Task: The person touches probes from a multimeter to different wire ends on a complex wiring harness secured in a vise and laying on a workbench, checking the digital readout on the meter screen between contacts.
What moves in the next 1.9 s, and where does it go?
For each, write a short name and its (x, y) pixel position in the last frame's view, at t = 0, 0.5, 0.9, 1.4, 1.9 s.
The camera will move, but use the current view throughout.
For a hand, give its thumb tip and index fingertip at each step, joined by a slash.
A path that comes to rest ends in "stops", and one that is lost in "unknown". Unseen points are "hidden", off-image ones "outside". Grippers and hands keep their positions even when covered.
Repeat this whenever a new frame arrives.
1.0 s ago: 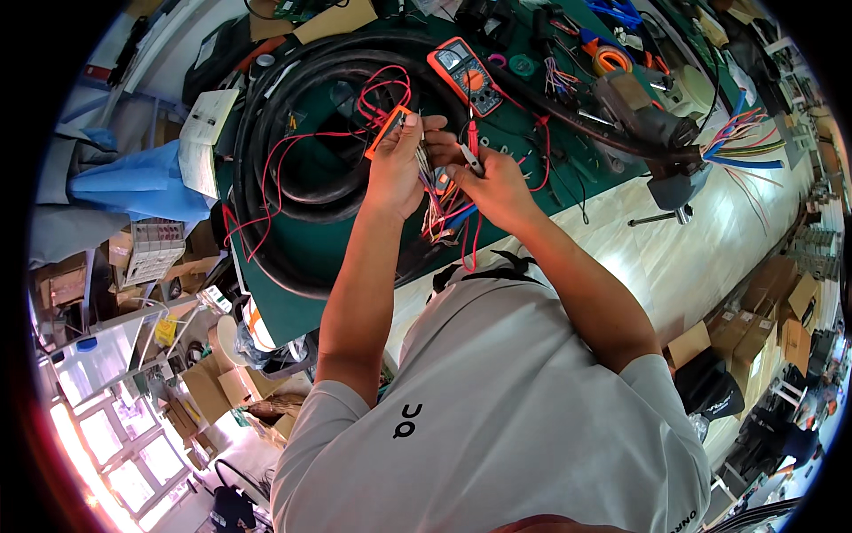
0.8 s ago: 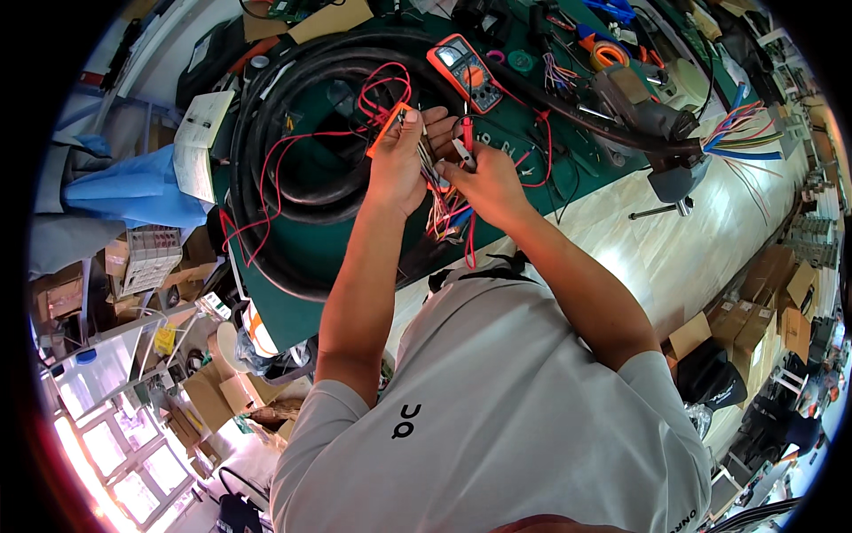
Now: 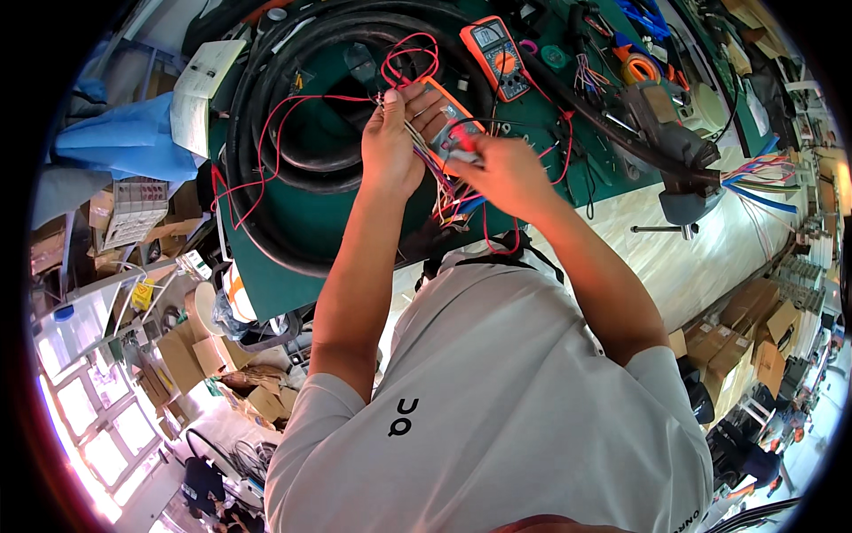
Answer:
bundle of multicolored wire ends: (438, 173) (445, 172) (468, 170) (460, 165) (456, 167)
red test lead with alligator clip: (465, 144) (458, 152) (487, 147) (498, 137) (507, 143)
left hand: (389, 91)/(421, 89) (431, 164)/(439, 151) (472, 191)/(469, 190) (464, 175)/(472, 176) (464, 176)/(468, 176)
right hand: (451, 160)/(476, 160) (441, 170)/(461, 179) (465, 164)/(474, 175) (466, 155)/(472, 159) (474, 158)/(473, 161)

